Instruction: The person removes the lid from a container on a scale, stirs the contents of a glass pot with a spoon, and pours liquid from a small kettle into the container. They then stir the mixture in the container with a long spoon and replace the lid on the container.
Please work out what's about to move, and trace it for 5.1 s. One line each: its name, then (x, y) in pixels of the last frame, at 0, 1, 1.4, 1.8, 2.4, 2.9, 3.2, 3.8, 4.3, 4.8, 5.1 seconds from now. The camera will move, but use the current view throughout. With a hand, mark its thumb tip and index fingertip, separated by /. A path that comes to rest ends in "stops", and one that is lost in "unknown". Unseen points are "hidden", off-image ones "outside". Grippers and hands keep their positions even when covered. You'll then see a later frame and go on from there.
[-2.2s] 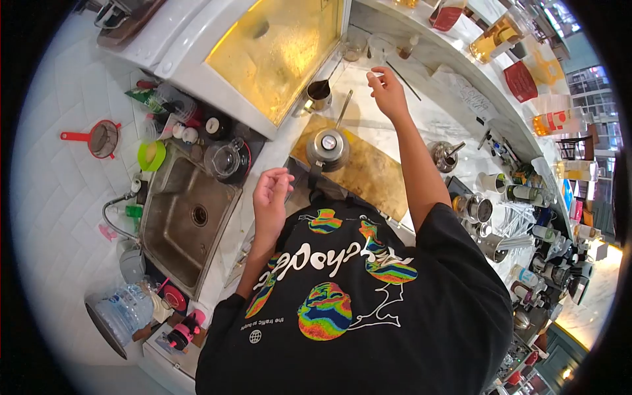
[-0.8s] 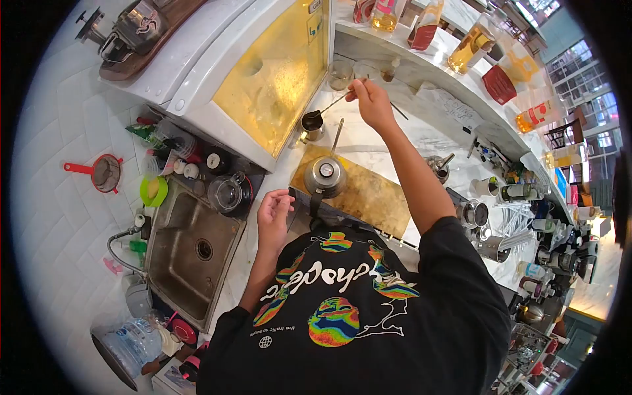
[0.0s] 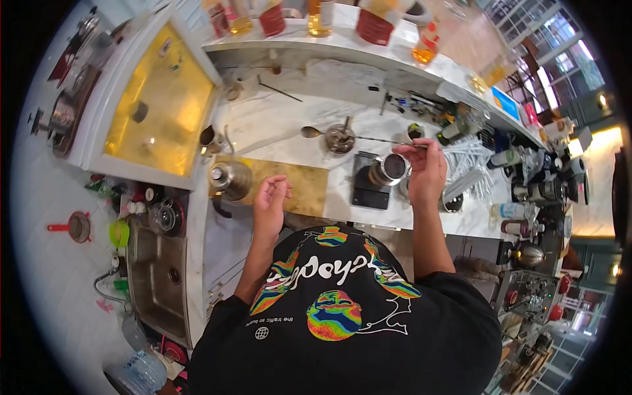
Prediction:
long metal bar spoon: (363, 138) (451, 186) (448, 185) (449, 187) (444, 187) (439, 184) (435, 182) (431, 185) (430, 189) (431, 195) (434, 196)
left hand: (281, 179)/(284, 175) (371, 164)/(369, 161) (372, 157)/(366, 151) (376, 155)/(372, 154) stops
right hand: (435, 141)/(415, 139) (472, 199)/(465, 192) (477, 200)/(469, 194) (476, 204)/(470, 198) (472, 204)/(463, 199) (469, 199)/(460, 194) (465, 197)/(456, 192) (456, 201)/(447, 196) (456, 207)/(446, 203) (461, 212)/(452, 206) (464, 213)/(456, 207)

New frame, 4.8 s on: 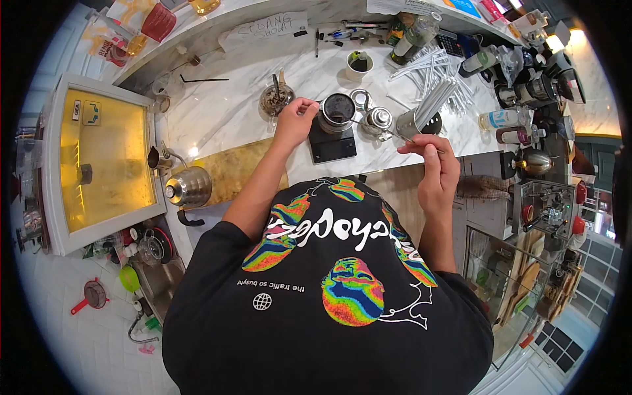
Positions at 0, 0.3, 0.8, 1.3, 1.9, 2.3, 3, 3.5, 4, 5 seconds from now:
long metal bar spoon: (383, 131) (388, 131) (391, 126) (391, 123) (389, 118) (388, 122) (386, 117) (378, 117) stops
right hand: (430, 143)/(416, 138) (435, 142)/(423, 137) (442, 138)/(429, 132) (437, 132)/(426, 128) (434, 127)/(424, 123) (436, 132)/(424, 127) (424, 123)/(414, 121) (403, 126)/(395, 124) (393, 121)/(385, 118) (393, 124)/(384, 121)

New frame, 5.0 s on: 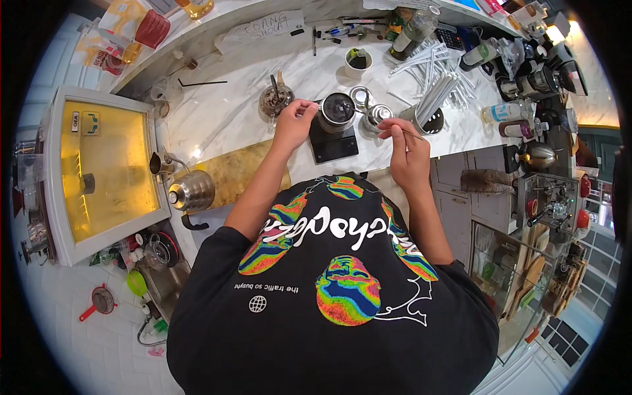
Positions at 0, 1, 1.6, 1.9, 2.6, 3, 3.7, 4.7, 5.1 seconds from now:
long metal bar spoon: (375, 119) (378, 119) (379, 120) (378, 116) (379, 119) (383, 120) (380, 117) (392, 115) (392, 112)
right hand: (393, 124)/(384, 121) (399, 123)/(390, 121) (403, 125)/(394, 122) (398, 122)/(389, 122) (401, 125)/(392, 125) (406, 127)/(395, 126) (399, 125)/(390, 122) (409, 119)/(401, 117) (409, 116)/(401, 114)

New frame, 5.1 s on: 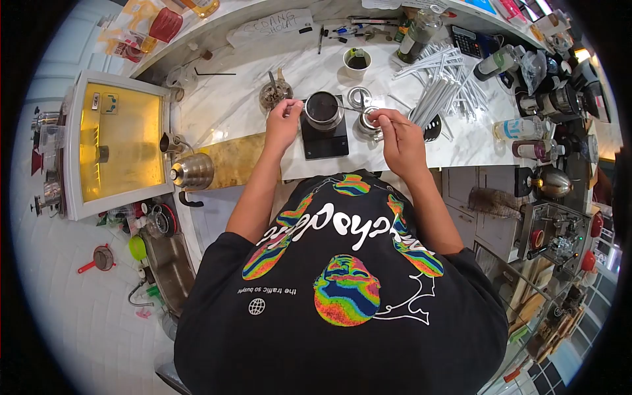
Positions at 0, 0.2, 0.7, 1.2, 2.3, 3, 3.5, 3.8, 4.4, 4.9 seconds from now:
long metal bar spoon: (362, 113) (362, 112) (364, 110) (364, 100) (362, 102) (363, 95) stops
left hand: (300, 101)/(301, 102) (298, 101)/(300, 103) (303, 108)/(302, 108) (306, 110)/(304, 110) (312, 119)/(310, 126) stops
right hand: (380, 118)/(373, 115) (378, 116)/(370, 115) (379, 112)/(371, 114) (382, 96)/(373, 101) (375, 104)/(369, 104) (377, 97)/(372, 96) stops

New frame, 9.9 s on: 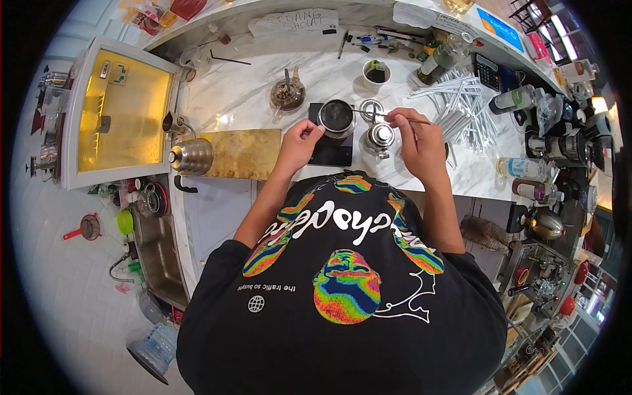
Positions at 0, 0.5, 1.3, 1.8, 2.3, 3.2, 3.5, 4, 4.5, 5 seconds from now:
long metal bar spoon: (381, 116) (383, 119) (381, 116) (382, 121) (381, 126) (376, 131) (367, 138) (364, 137) (364, 144) (368, 142)
right hand: (397, 116)/(390, 118) (398, 120)/(391, 120) (396, 117)/(388, 118) (398, 121)/(391, 121) (396, 127)/(390, 125) (388, 142)/(384, 136) (381, 149)/(375, 142) (375, 148)/(371, 141) (375, 158)/(373, 151) (381, 158)/(377, 150)

